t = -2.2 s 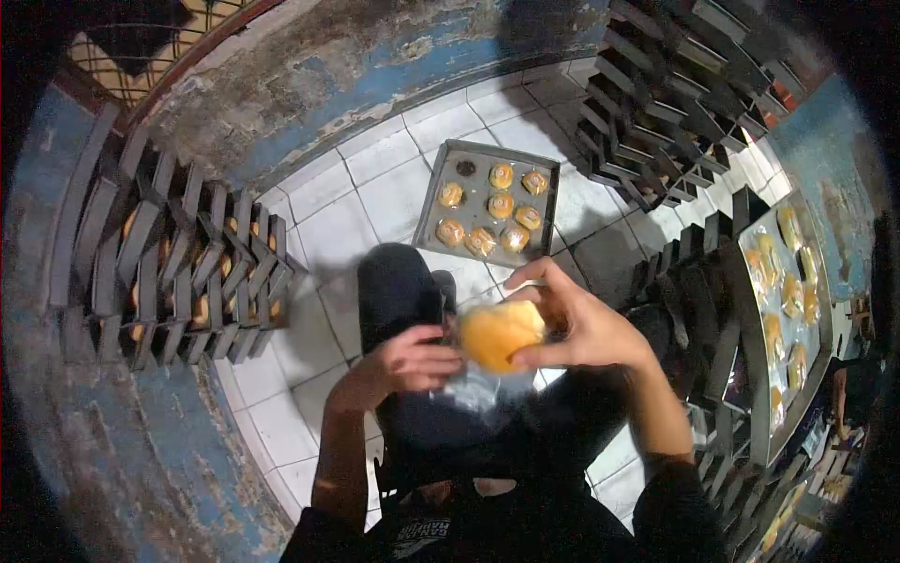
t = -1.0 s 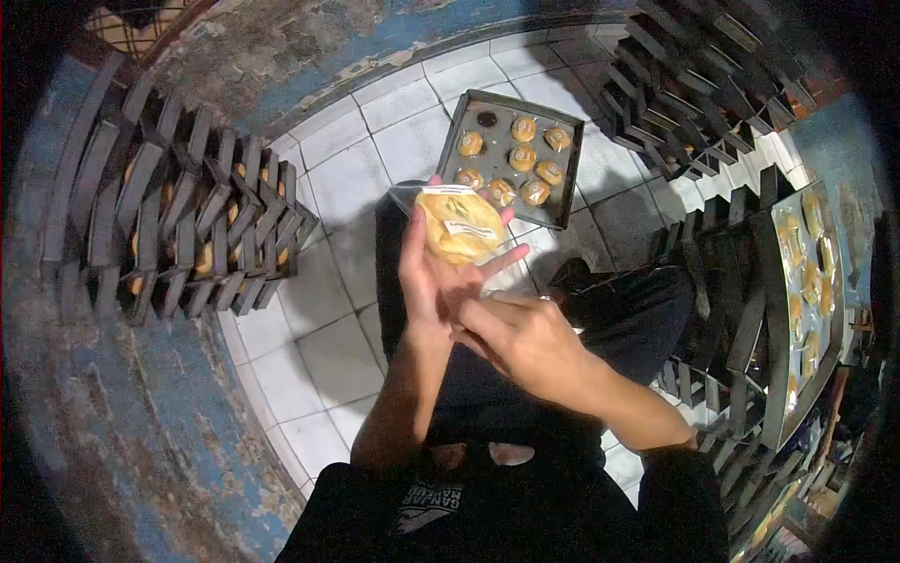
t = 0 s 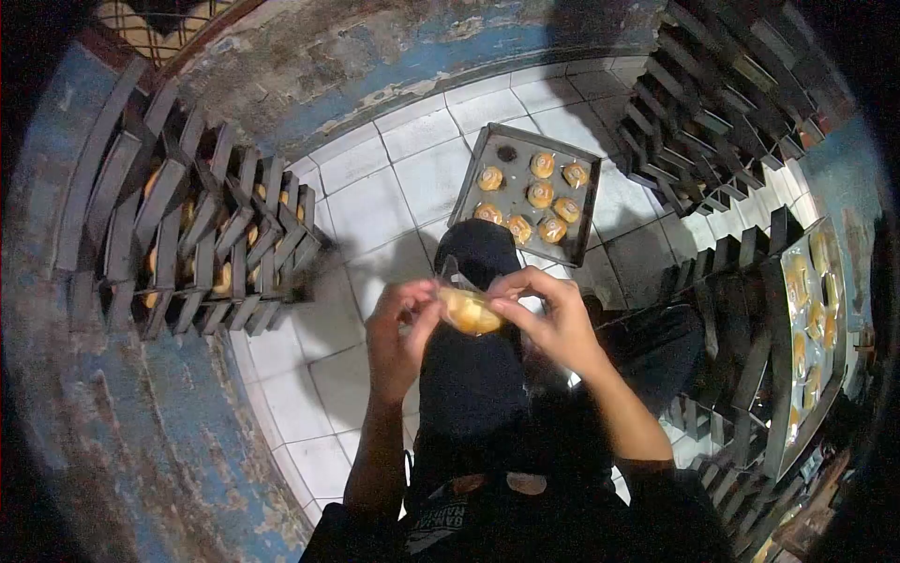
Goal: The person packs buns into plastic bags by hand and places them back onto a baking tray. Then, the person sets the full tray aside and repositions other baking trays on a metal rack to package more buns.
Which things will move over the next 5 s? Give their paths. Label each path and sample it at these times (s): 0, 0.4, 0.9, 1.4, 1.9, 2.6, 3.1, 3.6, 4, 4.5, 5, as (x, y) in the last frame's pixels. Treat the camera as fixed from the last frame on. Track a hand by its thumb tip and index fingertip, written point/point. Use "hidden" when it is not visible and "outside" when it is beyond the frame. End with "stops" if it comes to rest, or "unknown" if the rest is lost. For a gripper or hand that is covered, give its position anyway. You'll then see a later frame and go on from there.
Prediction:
round golden bun: (470, 311) (482, 348) (483, 345) (545, 196) (508, 141) (510, 141) (515, 108) (740, 72) (864, 293) hidden hidden
clear printed plastic bag: (468, 305) (482, 346) (483, 345) (545, 196) (508, 141) (510, 141) (515, 108) (740, 72) (864, 293) hidden hidden
metal baking tray of wrapped buns: (529, 194) (529, 194) (529, 194) (529, 194) (529, 194) (537, 185) (577, 183) (785, 294) (832, 365) (809, 350) (819, 328)
left hand: (434, 302)/(426, 286) (429, 328)/(418, 338) (446, 359)/(439, 361) (439, 329)/(419, 324) (438, 331)/(412, 332) (427, 337)/(399, 329) (417, 279)/(388, 255) (730, 513)/(711, 306) (725, 391)/(722, 285) (426, 283)/(409, 249) (345, 293)/(328, 289)
right hand: (497, 304)/(500, 290) (527, 315)/(530, 309) (519, 349)/(516, 334) (558, 203)/(571, 187) (541, 230)/(545, 238) (565, 236)/(562, 237) (648, 263)/(641, 262) (830, 431)/(819, 435) (831, 476)/(831, 463) (808, 479)/(804, 466) (570, 291)/(569, 289)

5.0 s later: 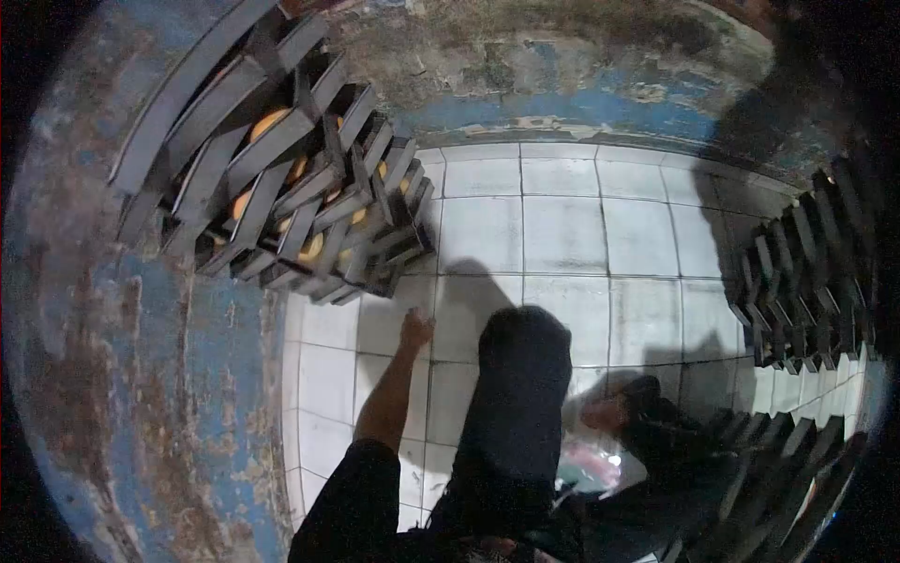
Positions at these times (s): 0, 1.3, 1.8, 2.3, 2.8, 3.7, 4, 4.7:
stack of metal trays with unwrapped buns: (281, 169) (292, 191) (343, 182) (413, 208) (434, 224) (367, 352) stops
left hand: (432, 316)/(416, 302) (459, 285)/(439, 270) (544, 313)/(530, 304) (585, 337)/(575, 334) (595, 451)/(607, 438) (91, 387)/(67, 377) (90, 377)/(69, 363) (88, 393)/(73, 394)
right hand: (650, 424)/(647, 417) (586, 398)/(583, 401) (613, 398)/(609, 398) (600, 483)/(597, 480) (599, 557)/(602, 551) outside outside (413, 525)/(435, 507)

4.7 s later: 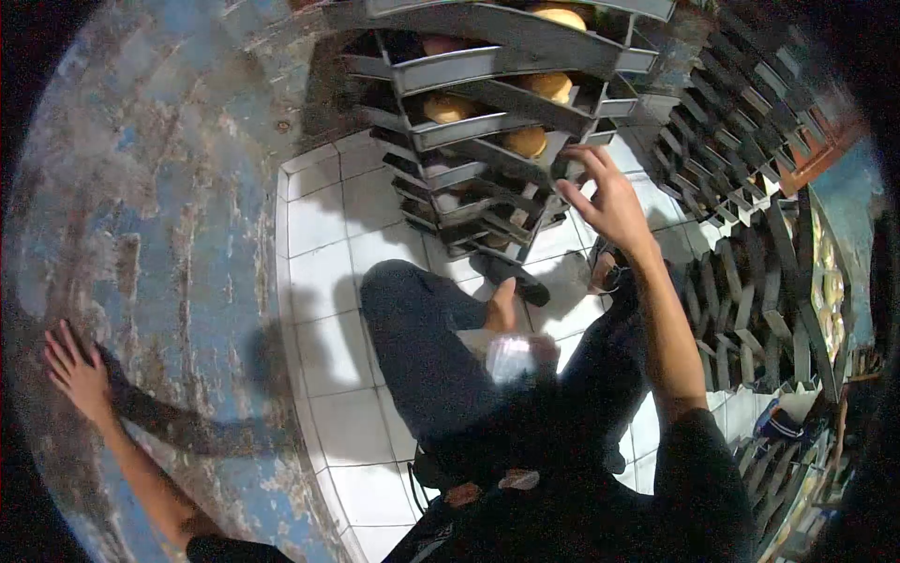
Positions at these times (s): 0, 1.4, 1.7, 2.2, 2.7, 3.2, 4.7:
round golden bun: hidden hidden (649, 3) (649, 3) hidden hidden (711, 64)
clear printed plastic bag: hidden hidden hidden hidden (556, 364) (544, 371) (603, 93)
left hand: (82, 338)/(63, 322) (87, 346)/(67, 332) (85, 348)/(64, 330) (89, 348)/(63, 322) (500, 320)/(495, 291) (516, 370)/(531, 316) (525, 92)/(520, 88)
right hand: (565, 184)/(570, 156) (636, 163)/(649, 145) (692, 161)/(691, 133) (733, 191)/(731, 183) (584, 348)/(591, 335) (551, 393)/(553, 391) (705, 23)/(728, 43)

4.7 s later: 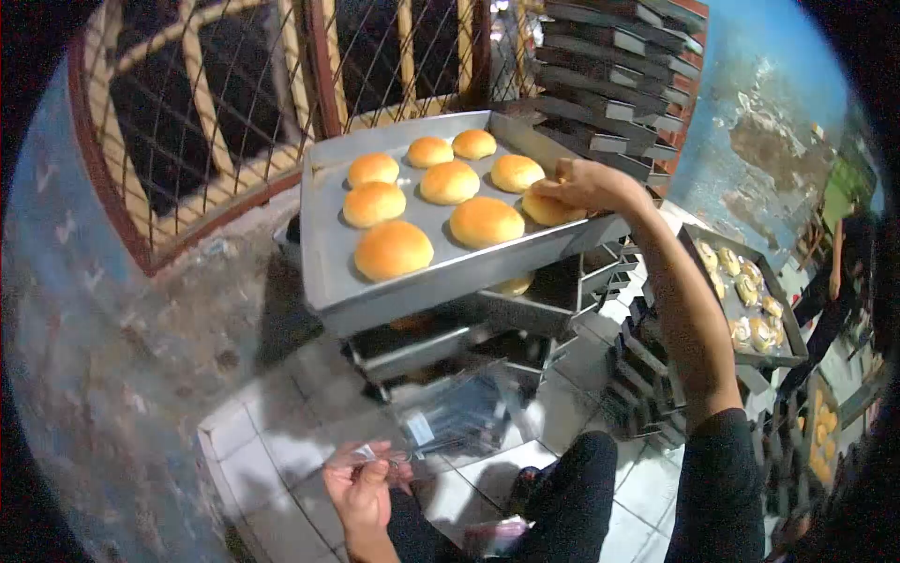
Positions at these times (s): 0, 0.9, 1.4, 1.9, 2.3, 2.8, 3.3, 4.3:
round golden bun: (551, 207) (548, 473) (495, 516) (481, 512) (440, 458) (380, 470) (422, 504) (433, 524)
clear printed plastic bag: (450, 419) (502, 545) (503, 549) (493, 536) (438, 492) (382, 494) (415, 508) (428, 525)
left hand: (378, 461)/(371, 446) outside/(462, 508) (492, 562)/(497, 539) (497, 540)/(477, 484) (395, 475)/(421, 447) (334, 491)/(363, 462) (400, 523)/(387, 503) (410, 549)/(405, 552)
right hand: (535, 193)/(566, 188) (573, 534)/(565, 466) (526, 548)/(517, 514) (518, 517)/(516, 504) (473, 558)/(457, 545) (456, 534)/(451, 517) (443, 506)/(443, 499) (463, 531)/(466, 525)

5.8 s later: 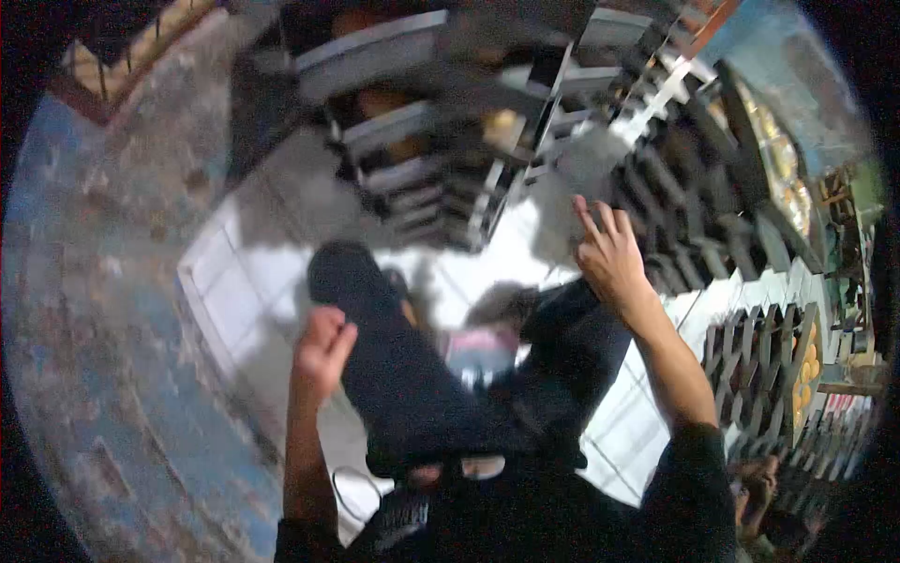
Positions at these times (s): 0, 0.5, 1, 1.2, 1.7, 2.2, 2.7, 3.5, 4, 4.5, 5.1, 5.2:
round golden bun: hidden hidden hidden hidden outside hidden (491, 202) (460, 353) (411, 260) (351, 241) (367, 306) (371, 304)
clear printed plastic bag: (482, 358) (475, 352) (454, 269) (412, 243) (315, 232) (299, 210) (367, 256) (469, 369) (404, 275) (348, 252) (361, 301) (366, 298)
left hand: (353, 333)/(342, 326) (411, 322)/(401, 302) (431, 292)/(444, 301) (385, 284)/(399, 286) (268, 300)/(268, 277) (257, 293)/(262, 272) (350, 291)/(357, 280) (460, 388)/(470, 326) (342, 246)/(395, 217) (284, 242)/(315, 194) (331, 322)/(319, 294) (341, 322)/(330, 300)
right hand: (572, 256)/(568, 231) (492, 372)/(490, 371) (532, 255)/(580, 256) (513, 205)/(569, 196) outside unknown

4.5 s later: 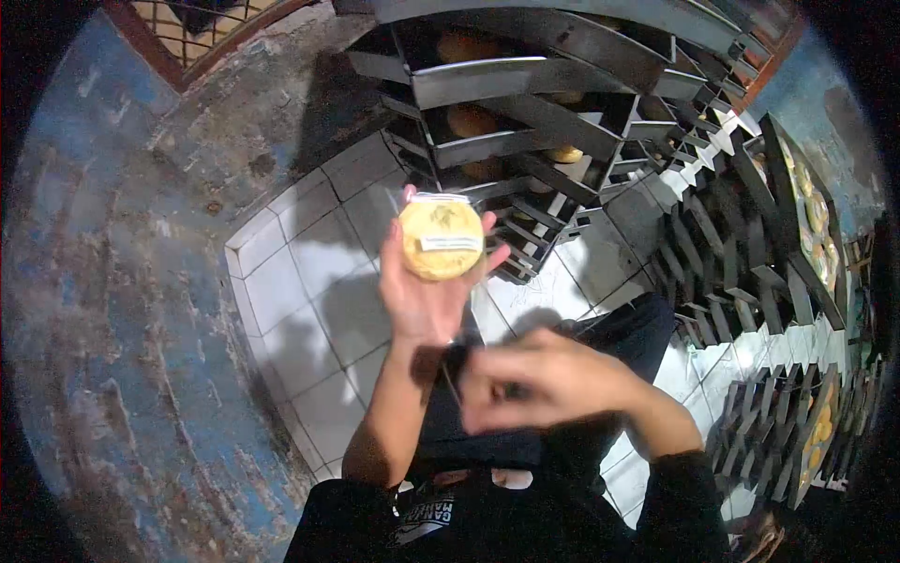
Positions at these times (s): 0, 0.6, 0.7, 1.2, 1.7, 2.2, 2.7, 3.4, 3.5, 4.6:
round golden bun: (440, 238) (435, 303) (439, 302) (451, 323) (459, 329) (522, 214) outside hidden hidden hidden
clear printed plastic bag: (440, 245) (435, 297) (438, 295) (450, 322) (459, 329) (525, 217) outside hidden hidden hidden
clear printed plastic bag: hidden hidden hidden hidden hidden hidden hidden (515, 367) (512, 365) (419, 261)
left hand: (385, 224)/(416, 189) (399, 311)/(391, 285) (408, 314)/(399, 292) (407, 320)/(400, 325) (428, 345)/(425, 356) (436, 341)/(422, 328) (418, 346)/(401, 334) (460, 346)/(453, 326) (471, 354)/(461, 321) (370, 307)/(371, 300)
right hand: (484, 427)/(481, 400) (460, 291)/(463, 283) (462, 294)/(465, 287) (486, 299)/(491, 295) (491, 330)/(492, 324) (595, 261)/(568, 218) outside (529, 392)/(534, 391) (529, 376)/(533, 374) outside

